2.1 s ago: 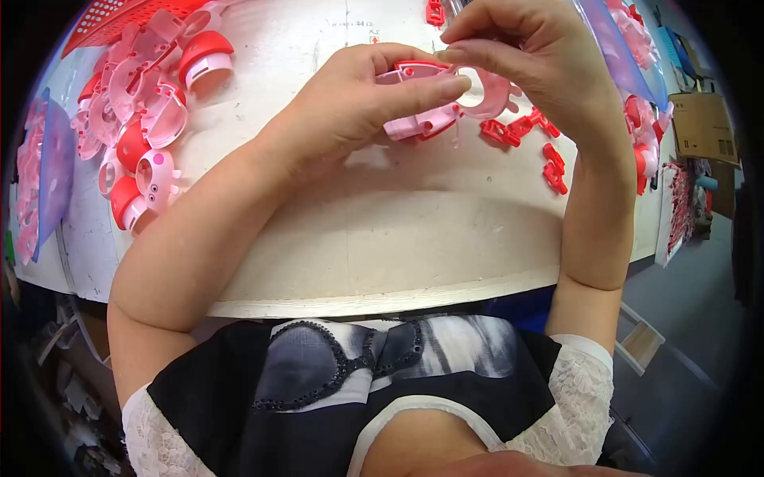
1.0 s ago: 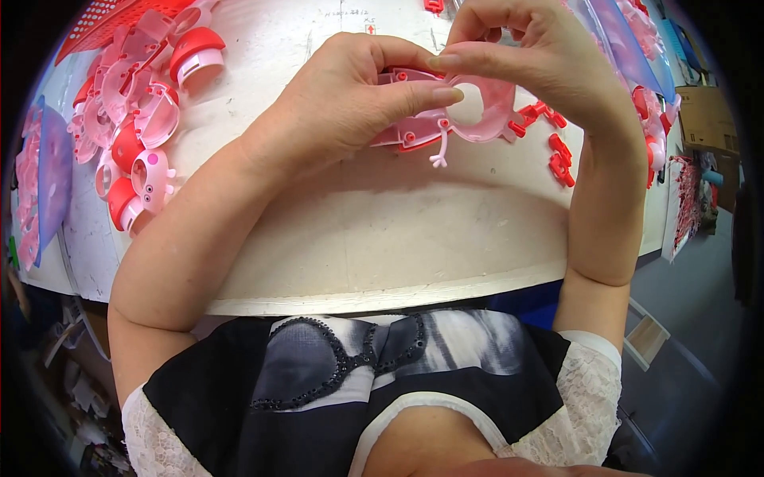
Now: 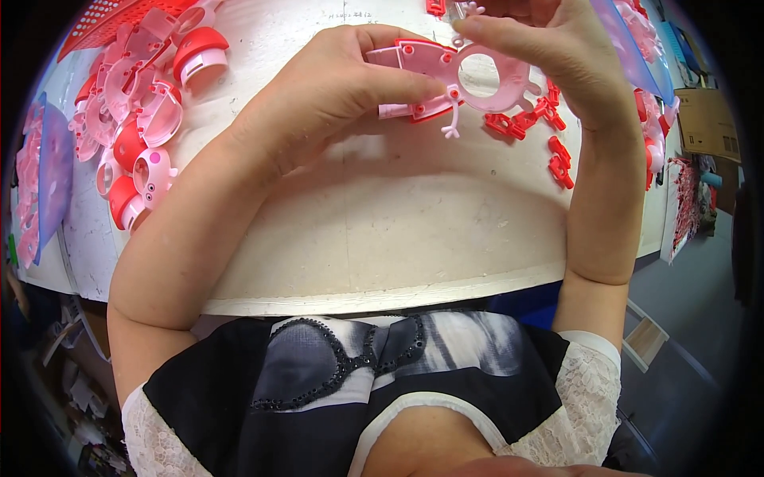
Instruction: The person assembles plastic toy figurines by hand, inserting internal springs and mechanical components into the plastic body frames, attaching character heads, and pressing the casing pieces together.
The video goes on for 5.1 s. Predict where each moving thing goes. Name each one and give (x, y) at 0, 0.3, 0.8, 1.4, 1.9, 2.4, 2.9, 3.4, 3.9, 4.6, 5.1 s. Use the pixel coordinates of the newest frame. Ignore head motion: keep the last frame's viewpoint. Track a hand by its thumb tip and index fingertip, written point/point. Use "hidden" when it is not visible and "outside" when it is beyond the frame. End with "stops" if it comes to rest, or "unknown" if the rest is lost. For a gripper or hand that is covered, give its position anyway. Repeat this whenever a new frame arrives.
pink pig toy body shell: (444, 80) (438, 87) (432, 79) (424, 88) (439, 83) (443, 86) (441, 51) (443, 61) (442, 63) (441, 62) (429, 54)
small pink toy arm: (464, 26) (465, 36) (445, 53) (448, 57) (450, 60) (452, 54) (427, 4) (413, 31) (408, 31) (403, 38) (392, 30)
left hand: (439, 87)/(433, 59) (442, 80)/(438, 58) (440, 88)/(433, 65) (444, 82)/(437, 69) (456, 98)/(448, 67) (448, 68)/(447, 48) (434, 33)/(423, 11) (432, 55)/(437, 43) (430, 55)/(433, 27) (439, 89)/(440, 61) (429, 80)/(433, 50)
right hand: (462, 18)/(457, 7) (471, 15)/(466, 14) (453, 33)/(455, 25) (445, 47)/(450, 41) (447, 36)/(463, 49) (444, 32)/(458, 43) (493, 1)/(498, 24) (453, 43)/(481, 33) (450, 42)/(493, 29) (566, 105)/(566, 94) (505, 116)/(515, 106)

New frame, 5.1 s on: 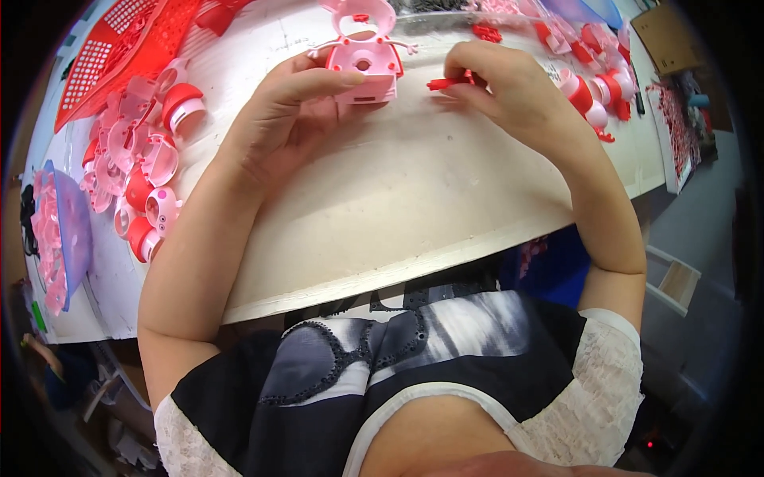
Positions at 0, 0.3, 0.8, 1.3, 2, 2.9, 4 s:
pink pig toy body shell: (363, 55) (360, 56) (366, 53) (359, 53) (351, 57) (371, 50) (405, 104)
small pink toy arm: (326, 45) (324, 49) (331, 49) (328, 48) (321, 58) (344, 46) (377, 78)
small red plastic lever: (449, 83) outside (384, 33) (355, 49) (355, 60) (379, 51) (410, 115)
left hand: (363, 74)/(371, 51) (367, 74)/(371, 54) (385, 78)/(387, 54) (386, 77)/(380, 46) (365, 66)/(370, 45) (380, 59)/(388, 46) (407, 115)/(421, 94)
right hand: (454, 88)/(461, 77) (433, 12)/outside (409, 20)/(399, 4) (381, 28)/(389, 21) (389, 53)/(397, 34) outside (476, 90)/(449, 68)

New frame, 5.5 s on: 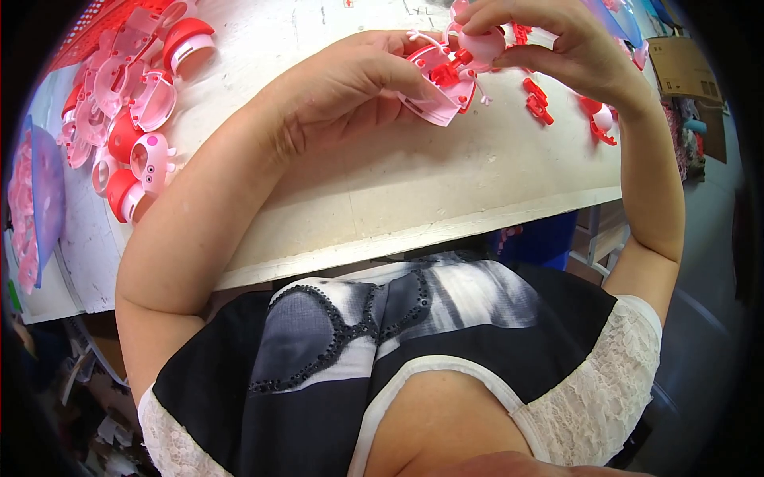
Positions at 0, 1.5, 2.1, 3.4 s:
pink pig toy body shell: (444, 72) (452, 71) (456, 57) (434, 16)
small pink toy arm: (426, 37) (431, 35) (433, 22) outside
small red plastic lever: (444, 76) (449, 79) (456, 63) (434, 23)
pink ball head with printed mouths and red stem: (481, 43) (484, 37) (479, 22) outside
left hand: (451, 91)/(462, 61) (457, 94)/(462, 57) (462, 40)/(470, 35) outside/(437, 4)
right hand: (481, 60)/(455, 28) (498, 61)/(479, 25) (494, 36)/(474, 2) (461, 23)/(450, 3)

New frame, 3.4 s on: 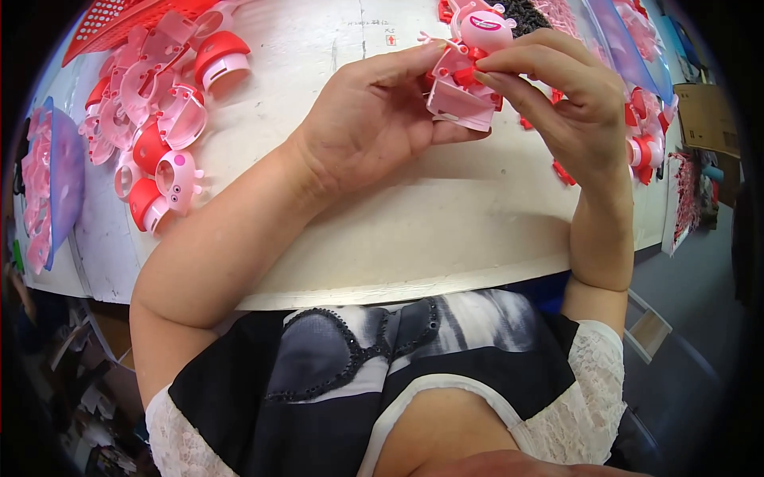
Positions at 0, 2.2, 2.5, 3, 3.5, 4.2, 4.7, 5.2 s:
pink pig toy body shell: (469, 69) (460, 70) (447, 63) (453, 65) (451, 67) (452, 67) (452, 62) (453, 61)
small pink toy arm: (441, 42) (420, 60) (406, 52) (414, 56) (411, 59) (413, 65) (413, 59) (413, 55)
small red plastic lever: (469, 79) (461, 86) (449, 77) (455, 80) (453, 82) (454, 84) (455, 79) (453, 76)
pink ball head with printed mouths and red stem: (483, 31) (458, 27) (440, 18) (447, 24) (444, 25) (444, 27) (444, 21) (443, 19)
left hand: (426, 41)/(473, 55) (444, 76)/(474, 62) (435, 63)/(461, 52) (445, 67)/(462, 57) (446, 64)/(460, 62) (449, 73)/(460, 65) (449, 67)/(463, 57) (444, 55)/(459, 58)

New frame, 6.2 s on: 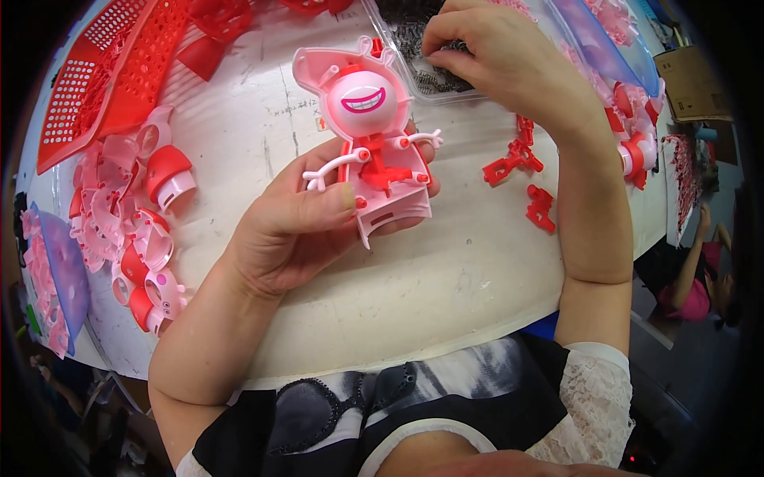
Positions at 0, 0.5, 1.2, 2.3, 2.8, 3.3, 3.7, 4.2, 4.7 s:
pink pig toy body shell: (373, 150) (370, 148) (390, 144) (386, 135) (388, 137) (389, 142) (385, 141) (375, 143) (378, 137)
small pink toy arm: (329, 156) (327, 151) hidden (344, 120) (348, 127) (343, 139) (334, 138) (317, 138) (334, 128)
small red plastic lever: (379, 167) (377, 163) (394, 157) (391, 145) (393, 150) (388, 160) (386, 156) (378, 159) (378, 155)
pink ball head with printed mouths and red stem: (359, 99) (360, 96) (376, 95) (362, 85) (362, 89) (360, 95) (359, 88) stops
small dark metal spring: hidden hidden (451, 89) (408, 133) (408, 131) (395, 156) (401, 143) (428, 141) (410, 144)
right hand: (448, 53)/(444, 52) (428, 44)/(424, 38) (482, 82)/(461, 65) (433, 140)/(424, 114) (435, 140)/(419, 117) (425, 158)/(410, 140) (426, 155)/(417, 137) (449, 149)/(450, 132) (440, 150)/(432, 135)

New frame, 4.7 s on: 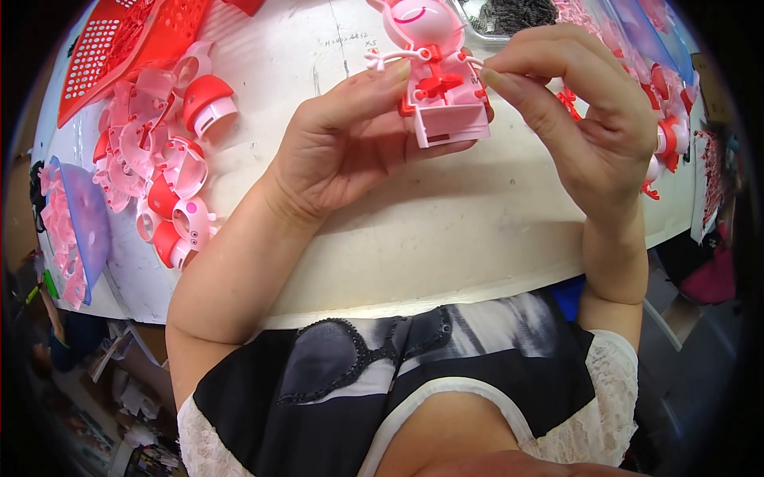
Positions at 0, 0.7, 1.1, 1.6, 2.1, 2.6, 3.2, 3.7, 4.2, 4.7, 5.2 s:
pink pig toy body shell: (441, 68) (450, 75) (451, 77) (447, 76) (450, 79) (444, 70) (440, 80) (430, 74) (430, 89) stops
small pink toy arm: (396, 55) (418, 61) (423, 66) (416, 59) (424, 62) (399, 60) (386, 71) (375, 69) (375, 85) (381, 96) (381, 93)
small red plastic lever: (439, 85) (453, 88) (456, 93) (455, 91) (456, 91) (448, 88) (442, 101) (433, 98) (434, 114) (430, 115) (437, 110)
pink ball head with printed mouths and red stem: (421, 20) (434, 26) (442, 32) (432, 30) (438, 30) (426, 21) (423, 28) (407, 25) (410, 40) (402, 51) (404, 48)
small dark metal spring: (477, 72) (468, 79) (464, 83) (479, 79) (465, 79) (461, 79) (454, 93) (445, 87) (447, 104) hidden hidden
left hand: (392, 59)/(444, 58) (411, 68)/(457, 65) (415, 75)/(461, 71) (410, 62)/(461, 63) (416, 71)/(463, 66) (405, 70)/(462, 58) (404, 84)/(463, 61) (384, 94)/(467, 50) (359, 107)/(479, 63) (391, 110)/(458, 63) (393, 106)/(468, 60)
right hand: (506, 82)/(501, 65) (495, 85)/(487, 65) (490, 88)/(481, 70) (499, 97)/(486, 68) (493, 85)/(482, 67) (554, 61)/(550, 28) (512, 60)/(507, 44) (509, 74)/(507, 68) (510, 90)/(509, 85) (494, 86)/(496, 88) (529, 57)/(522, 36)

